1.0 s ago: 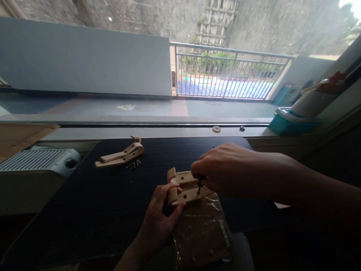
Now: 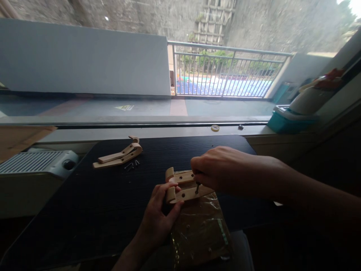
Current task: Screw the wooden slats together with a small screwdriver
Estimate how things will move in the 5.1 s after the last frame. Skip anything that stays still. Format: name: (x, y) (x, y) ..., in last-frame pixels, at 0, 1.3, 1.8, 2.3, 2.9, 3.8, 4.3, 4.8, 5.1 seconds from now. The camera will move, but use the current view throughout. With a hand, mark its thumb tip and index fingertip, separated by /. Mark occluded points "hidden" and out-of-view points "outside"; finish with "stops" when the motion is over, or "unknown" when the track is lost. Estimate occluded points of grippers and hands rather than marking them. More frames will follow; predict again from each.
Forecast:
small black screwdriver: (198, 183) (202, 189) (200, 171) (205, 148) stops
curved wooden slat assembly: (186, 188) (188, 189) (190, 175) (193, 156) (194, 156) stops
left hand: (180, 201)/(177, 187) (180, 200)/(177, 189) (183, 184)/(180, 171) (187, 163)/(183, 151) stops
right hand: (200, 178)/(206, 180) (199, 178)/(201, 176) (197, 157)/(198, 156) (202, 141)/(204, 141) (202, 142)/(202, 142) (201, 142)/(203, 143) (201, 142)/(203, 143) (203, 142)/(203, 143) (206, 143)/(205, 145)

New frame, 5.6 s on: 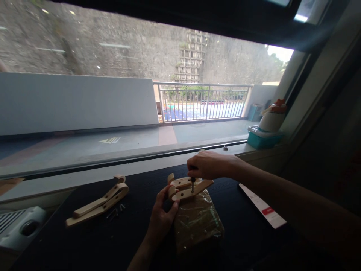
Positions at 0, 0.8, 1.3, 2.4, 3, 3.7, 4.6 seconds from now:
small black screwdriver: (193, 180) (195, 172) (206, 181) (197, 181) (196, 183) (193, 180) (193, 181)
right hand: (191, 176)/(192, 175) (193, 170)/(194, 168) (204, 181)/(203, 179) (199, 181)/(198, 182) (198, 184)/(197, 185) (193, 173)/(193, 176) (193, 176)/(193, 177)

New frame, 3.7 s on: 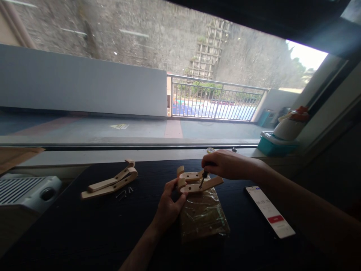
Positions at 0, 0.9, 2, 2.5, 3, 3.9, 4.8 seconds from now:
curved wooden slat assembly: (196, 183) (196, 183) (197, 183) (197, 182) (197, 182) (200, 182) (204, 183)
left hand: (186, 193)/(182, 180) (186, 193)/(181, 179) (186, 192)/(181, 179) (186, 192)/(181, 179) (186, 192)/(181, 179) (199, 191)/(205, 196) (207, 169)/(207, 154)
right hand: (206, 168)/(205, 171) (206, 171)/(205, 173) (207, 170)/(205, 171) (206, 168)/(205, 170) (206, 166)/(203, 168) (210, 171)/(206, 172) (224, 176)/(218, 169)

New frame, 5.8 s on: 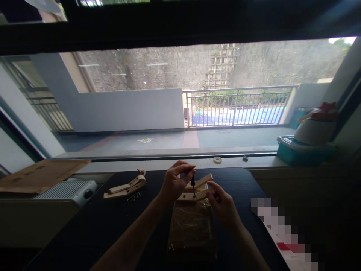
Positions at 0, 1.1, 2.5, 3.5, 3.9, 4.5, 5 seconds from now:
left hand: (195, 173)/(198, 168) (197, 174)/(199, 168) (198, 175)/(197, 168) (177, 188)/(174, 172) (179, 198)/(176, 183) (180, 200)/(177, 185) (181, 201)/(178, 185)
right hand: (208, 193)/(207, 183) (209, 192)/(207, 184) (209, 193)/(206, 184) (194, 177)/(191, 181) (192, 181)/(193, 183) (192, 181)/(191, 182) (195, 182)/(192, 182)

